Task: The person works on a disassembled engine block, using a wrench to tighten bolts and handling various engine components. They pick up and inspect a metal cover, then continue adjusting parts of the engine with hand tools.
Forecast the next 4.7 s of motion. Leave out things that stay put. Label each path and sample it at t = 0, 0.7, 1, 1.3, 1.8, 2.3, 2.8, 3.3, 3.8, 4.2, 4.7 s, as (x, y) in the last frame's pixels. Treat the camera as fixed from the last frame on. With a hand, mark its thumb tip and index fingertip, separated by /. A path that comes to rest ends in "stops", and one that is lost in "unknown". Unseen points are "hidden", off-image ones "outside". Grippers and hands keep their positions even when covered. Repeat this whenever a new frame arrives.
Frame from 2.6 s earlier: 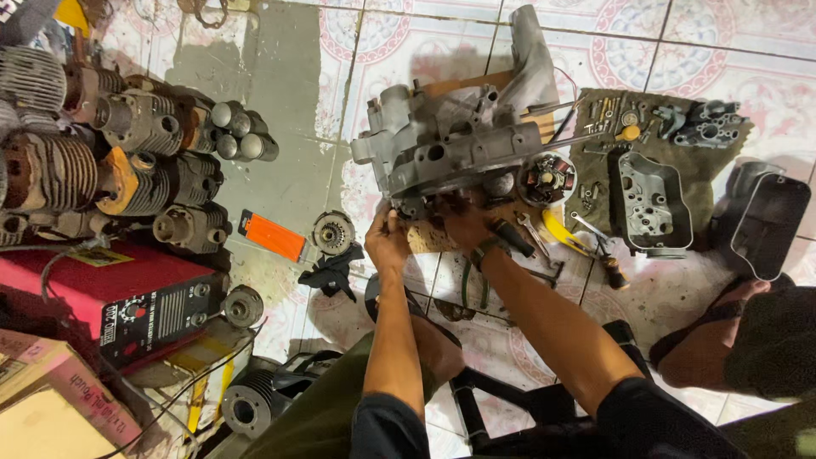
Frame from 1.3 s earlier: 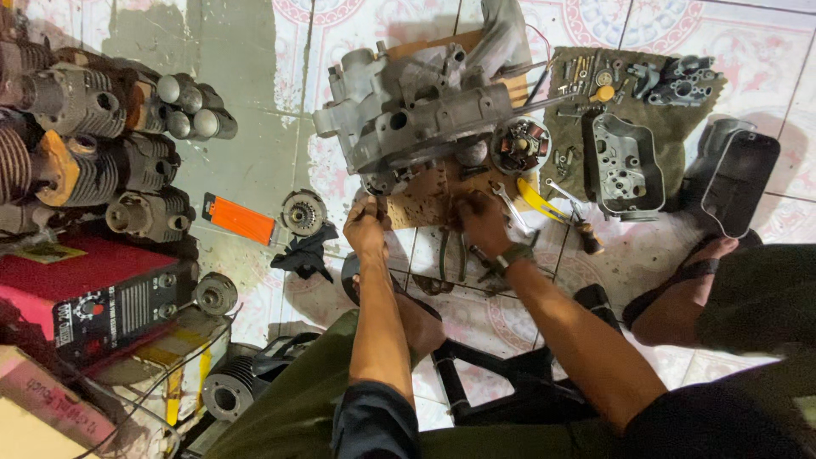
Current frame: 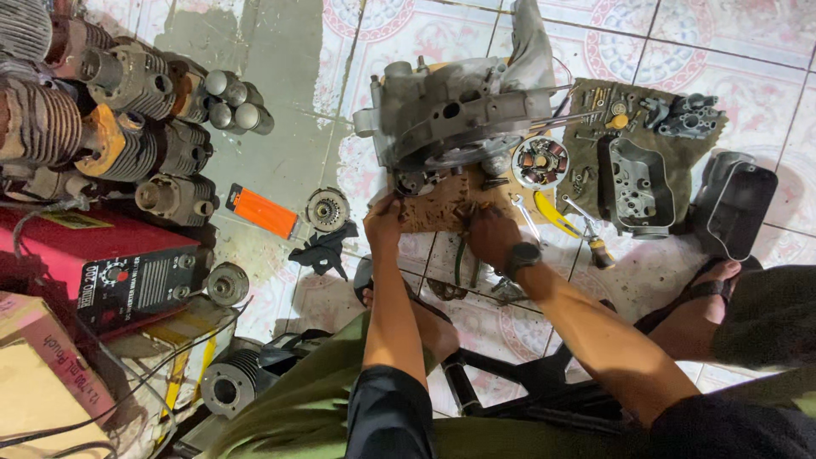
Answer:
short T-handle socket wrench: hidden hidden (485, 197) (436, 225) (407, 230) (411, 235) (405, 231) stops
right hand: (466, 237)/(478, 226) (518, 209)/(519, 206) (490, 216)/(494, 208) (434, 235)/(438, 238) (403, 220)/(403, 227) (404, 220)/(403, 226) (406, 218)/(401, 223) (406, 222)/(405, 225) (406, 223)/(409, 221) (400, 222)/(406, 221) (402, 224)/(403, 225)

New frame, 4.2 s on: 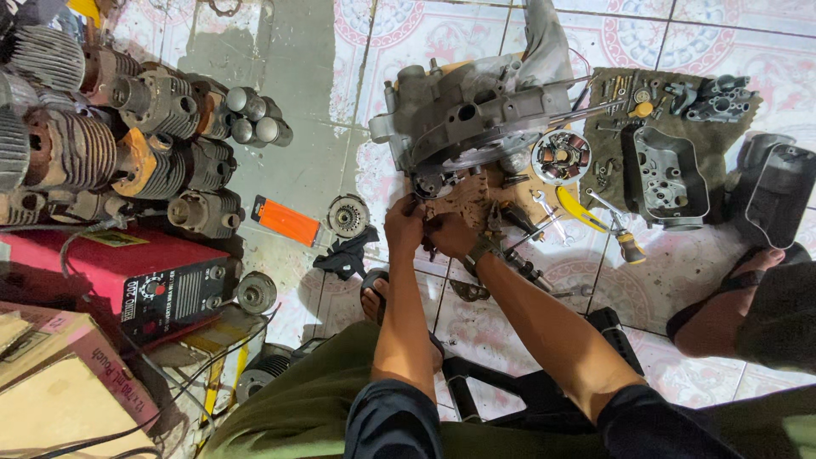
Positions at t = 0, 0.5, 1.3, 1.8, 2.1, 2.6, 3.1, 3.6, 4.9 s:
left hand: (422, 202)/(413, 194) (420, 199)/(412, 191) (420, 200)/(410, 190) (419, 202)/(409, 192) (418, 201)/(409, 191) (421, 201)/(412, 191) (420, 204)/(410, 195) (419, 201)/(412, 199) (414, 208)/(422, 214)
right hand: (419, 227)/(426, 226) (422, 230)/(423, 230) (422, 226)/(426, 223) (420, 228)/(421, 227) (421, 229)/(425, 227) (424, 230)/(424, 227) (418, 235)/(419, 231) (425, 233)/(427, 228) (437, 241)/(439, 239)

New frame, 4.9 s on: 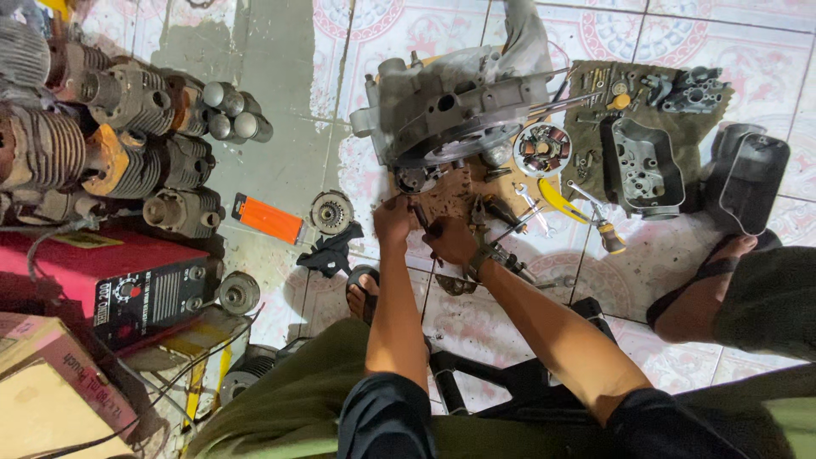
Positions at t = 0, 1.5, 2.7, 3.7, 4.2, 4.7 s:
short T-handle socket wrench: (426, 227) (517, 222) (439, 228) stops
left hand: (400, 203)/(408, 208) (477, 193)/(476, 198) (431, 193)/(415, 189) (432, 191)/(402, 184) (433, 193)/(412, 187) (425, 194)/(404, 187)
right hand: (424, 235)/(426, 233) (531, 217)/(534, 216) (444, 228)/(440, 228) (426, 237)/(434, 224) (438, 241)/(441, 213) (428, 241)/(441, 210)

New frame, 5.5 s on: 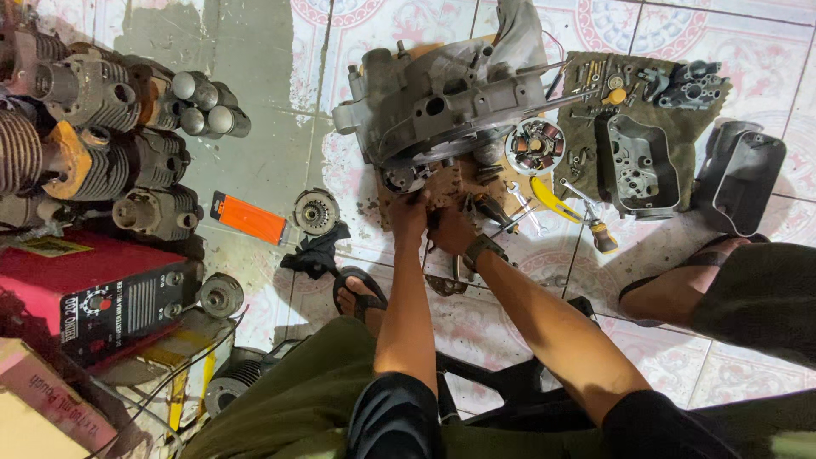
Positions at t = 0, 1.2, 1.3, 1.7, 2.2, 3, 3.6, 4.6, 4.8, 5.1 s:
short T-handle socket wrench: (431, 224) (430, 224) (431, 223) (432, 224) (430, 224) (431, 223) (431, 222) (455, 254) (456, 255) (460, 259)
left hand: (427, 190)/(422, 191) (421, 192)/(424, 196) (426, 191)/(426, 192) (426, 190)/(426, 192) (421, 191)/(421, 191) (426, 191)/(428, 193) (424, 190)/(425, 189) (420, 219)/(420, 214) (414, 222)/(416, 219) (420, 221)/(427, 237)
right hand: (426, 230)/(436, 224) (429, 221)/(444, 231) (429, 221)/(438, 228) (429, 214)/(436, 228) (426, 219)/(437, 230) (426, 221)/(441, 226) (427, 216)/(444, 226) (448, 245)/(448, 248) (446, 253)/(444, 250) (463, 256)/(458, 262)

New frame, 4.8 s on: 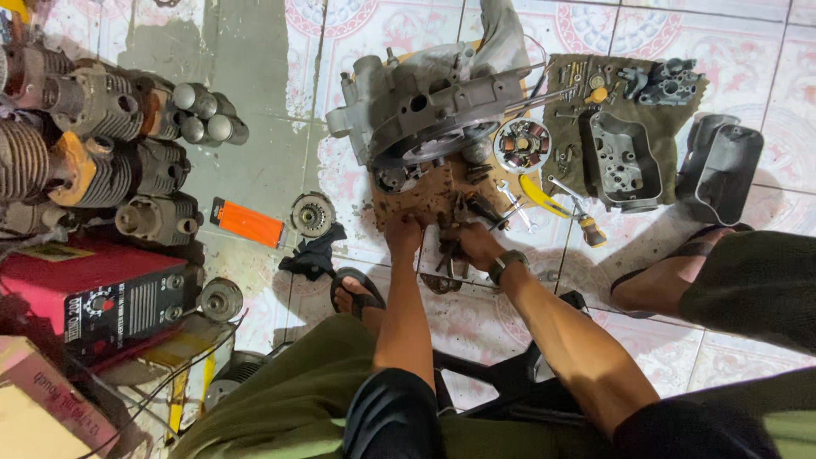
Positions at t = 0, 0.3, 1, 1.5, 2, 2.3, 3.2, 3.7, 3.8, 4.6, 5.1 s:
dark grey metal cover: (728, 172) (728, 172) (728, 172) (728, 172) (728, 172) (728, 172) (728, 172) (728, 172) (728, 172) (751, 155) (788, 153)
open grey metal housing with holes: (624, 159) (624, 159) (624, 159) (624, 159) (624, 159) (624, 159) (624, 159) (624, 159) (624, 159) (655, 171) (720, 156)
short T-handle socket wrench: (447, 245) (452, 248) (468, 218) (517, 205) (597, 206) (608, 205) (612, 199) (597, 197) (564, 182) (627, 176) (699, 162)
left hand: (408, 216)/(410, 214) (413, 214)/(421, 230) (416, 228)/(421, 237) (451, 231)/(443, 226) (459, 229)/(452, 227) (482, 204)/(482, 210) (551, 155)/(547, 149) (586, 190)/(585, 190) (579, 181)/(568, 177) (639, 184)/(623, 186) (710, 166)/(689, 170)
right hand: (438, 243)/(437, 241) (454, 245)/(450, 252) (459, 228)/(465, 232) (508, 211)/(512, 218) (617, 226)/(628, 238) (628, 233)/(648, 246) (629, 230)/(629, 230) (603, 193)/(631, 184) (616, 197)/(662, 167) (732, 189)/(795, 167) (773, 188)/outside

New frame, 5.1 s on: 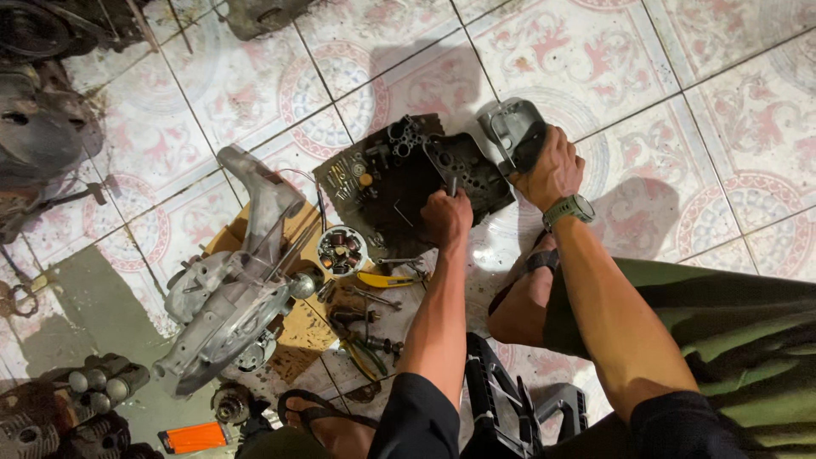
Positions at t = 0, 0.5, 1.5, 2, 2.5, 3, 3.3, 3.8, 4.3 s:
dark grey metal cover: (518, 133) (522, 133) (527, 133) (527, 133) (527, 133) (527, 133) (527, 133) (524, 131) (551, 112)
open grey metal housing with holes: (467, 172) (482, 167) (481, 158) stops
short T-handle socket wrench: (453, 190) (465, 188) (406, 236) (398, 251) (402, 217) (402, 196) (398, 195) (397, 196) hidden
left hand: (458, 192)/(454, 196) (465, 188)/(467, 194) (414, 229)/(418, 239) (408, 245)/(410, 252) (412, 217)/(411, 222) (413, 199)/(403, 200) (409, 202)/(389, 196) (408, 201)/(394, 193) (440, 189)/(431, 176)
right hand: (517, 177)/(545, 133) (527, 177)/(548, 136) (429, 264)/(441, 255) (434, 215)/(433, 201) (426, 189)/(435, 179) (409, 188)/(411, 178) (453, 141)/(458, 138) (555, 139)/(565, 135) (583, 129)/(590, 127)

